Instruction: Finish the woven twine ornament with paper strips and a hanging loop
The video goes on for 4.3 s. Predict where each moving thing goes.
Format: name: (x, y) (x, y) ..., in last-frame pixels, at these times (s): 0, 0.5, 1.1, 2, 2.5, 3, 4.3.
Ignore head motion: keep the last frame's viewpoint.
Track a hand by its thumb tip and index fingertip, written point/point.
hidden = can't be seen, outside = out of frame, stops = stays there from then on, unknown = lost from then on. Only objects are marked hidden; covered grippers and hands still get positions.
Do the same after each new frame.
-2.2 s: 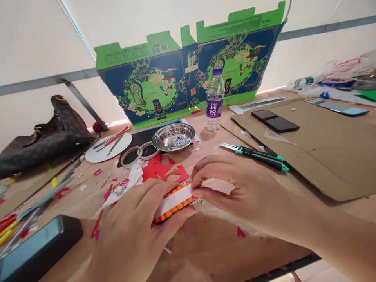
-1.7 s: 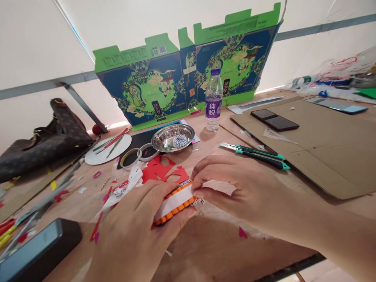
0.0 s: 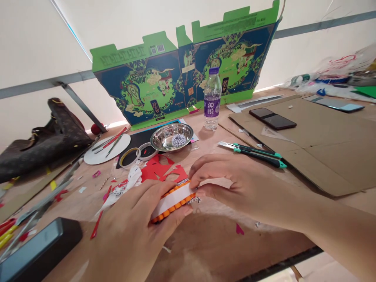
red paper sheet: hidden (344, 138) (257, 158) (164, 133) (128, 123) (147, 137) (147, 137)
left hand: (184, 206)/(172, 185) (184, 207)/(174, 186) (176, 205)/(165, 185) (177, 205)/(166, 184) (178, 209)/(168, 191) (176, 208)/(163, 185) (186, 213)/(172, 190)
right hand: (196, 186)/(192, 194) (197, 185)/(193, 192) (249, 195)/(237, 163) unknown

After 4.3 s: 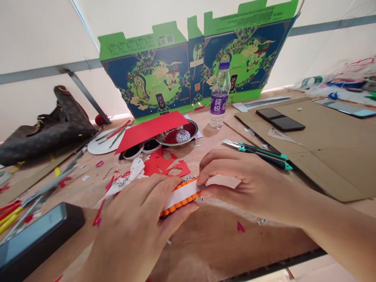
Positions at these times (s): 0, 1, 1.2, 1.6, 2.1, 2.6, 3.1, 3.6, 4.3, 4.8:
round woven twine ornament with orange rim: (181, 195) (184, 196) (184, 196) (185, 197) (185, 196) (181, 198) (184, 195) (192, 192) (189, 197) (192, 202)
left hand: (190, 205)/(176, 182) (191, 207)/(178, 183) (191, 208)/(179, 186) (193, 206)/(179, 184) (191, 207)/(183, 177) (174, 214)/(203, 193) (174, 213)/(197, 195) (176, 202)/(191, 189) (173, 191)/(186, 184) (179, 201)/(184, 189)
right hand: (200, 190)/(198, 189) (210, 193)/(201, 197) (209, 193)/(200, 197) (209, 190)/(207, 199) (210, 185)/(210, 189) (207, 193)/(206, 195) (208, 191)/(211, 193) (204, 171)/(204, 173) (213, 172)/(214, 173) (205, 188)/(186, 183)

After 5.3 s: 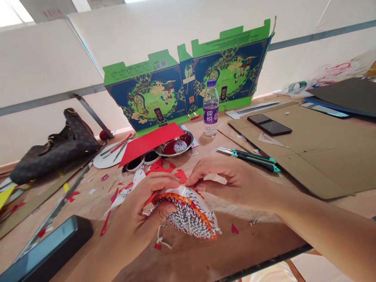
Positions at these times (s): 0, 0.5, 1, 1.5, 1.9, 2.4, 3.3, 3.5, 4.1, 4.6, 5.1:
round woven twine ornament with orange rim: (189, 213) (190, 223) (186, 240) (180, 247) (177, 250) (180, 249) (183, 247) (183, 249) (184, 253) stops
left hand: (169, 199)/(177, 187) (173, 201)/(181, 187) (180, 221)/(179, 198) (169, 202)/(173, 201) (164, 206)/(171, 205) (164, 209)/(173, 207) (165, 208)/(172, 208) (163, 208)/(171, 207) (163, 223)/(171, 220) (166, 233)/(173, 234) (146, 234)/(175, 227)
right hand: (199, 188)/(188, 190) (195, 199)/(180, 197) (170, 198)/(180, 199) (181, 217)/(184, 216) (182, 229)/(183, 221) (183, 235)/(177, 224) (186, 230)/(181, 230) (186, 228)/(186, 234) (194, 241)/(185, 243) (200, 244)/(191, 233) (209, 246)/(192, 251)

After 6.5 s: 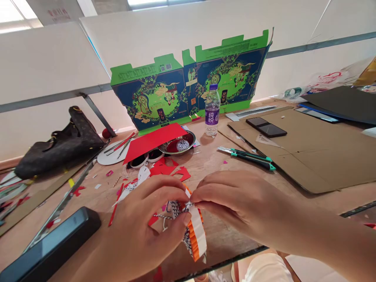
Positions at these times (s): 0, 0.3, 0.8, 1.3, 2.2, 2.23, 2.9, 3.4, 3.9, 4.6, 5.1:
round woven twine ornament with orange rim: (193, 227) (189, 225) (169, 202) (189, 180) (193, 177) (192, 180) (192, 191) (193, 193) (198, 198) (195, 195) (194, 193)
left hand: (180, 210)/(189, 202) (180, 206)/(183, 185) (164, 171)/(170, 163) (171, 174)/(171, 160) (176, 181)/(173, 167) (177, 183)/(176, 168) (180, 193)/(187, 178) (182, 195)/(190, 181) (189, 199)/(193, 185) (187, 197)/(194, 184) (183, 195)/(191, 180)
right hand: (204, 206)/(195, 208) (200, 204)/(193, 207) (183, 186)/(174, 177) (190, 174)/(190, 164) (196, 189)/(186, 165) (196, 189)/(185, 169) (203, 191)/(197, 190) (205, 194)/(201, 195) (208, 182)/(193, 198) (210, 195)/(204, 199) (210, 191)/(204, 192)

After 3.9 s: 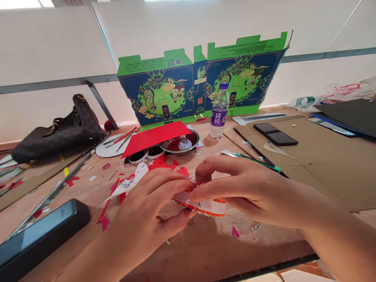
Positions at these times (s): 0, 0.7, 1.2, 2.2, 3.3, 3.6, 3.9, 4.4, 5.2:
round woven twine ornament with orange rim: (200, 204) (196, 201) (195, 198) (188, 201) (191, 198) (189, 200) (190, 205) (203, 212) (202, 211)
left hand: (188, 204)/(195, 189) (186, 202)/(196, 187) (181, 199)/(193, 183) (192, 207)/(196, 188) (191, 204)/(191, 184) (189, 206)/(189, 200) (185, 202)/(189, 199) (186, 204)/(192, 203) (184, 211)/(197, 206)
right hand: (213, 187)/(194, 205) (215, 203)/(206, 207) (215, 199)/(207, 199) (204, 196)/(204, 201) (203, 194)/(202, 197) (203, 219)/(189, 194) (206, 217)/(191, 210) (213, 202)/(197, 211) (210, 212)/(199, 209)

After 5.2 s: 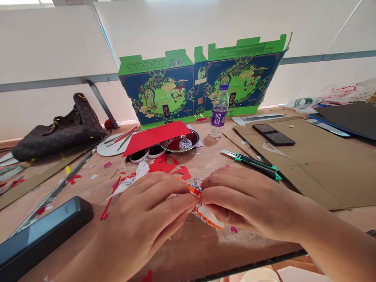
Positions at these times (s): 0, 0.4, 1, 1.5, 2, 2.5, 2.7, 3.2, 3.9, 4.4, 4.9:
round woven twine ornament with orange rim: (203, 207) (199, 206) (183, 185) (189, 170) (201, 153) (205, 147) (207, 145) (209, 142) (198, 164) (182, 188) (183, 193)
white tape backing strip: hidden (188, 190) (162, 165) (141, 161) (147, 158) (168, 167) (172, 167) (142, 145) (165, 177) hidden hidden
left hand: (186, 207)/(198, 202) (177, 188)/(183, 189) (162, 166)/(164, 170) (143, 154)/(137, 157) (133, 150)/(127, 146) (163, 180)/(164, 179) (163, 182)/(163, 184) (134, 160)/(126, 132) (176, 186)/(177, 155) (184, 193)/(182, 173) (184, 196)/(189, 177)
right hand: (210, 208)/(200, 205) (210, 204)/(204, 207) (199, 189)/(189, 158) (201, 159)/(197, 155) (213, 139)/(207, 138) unknown

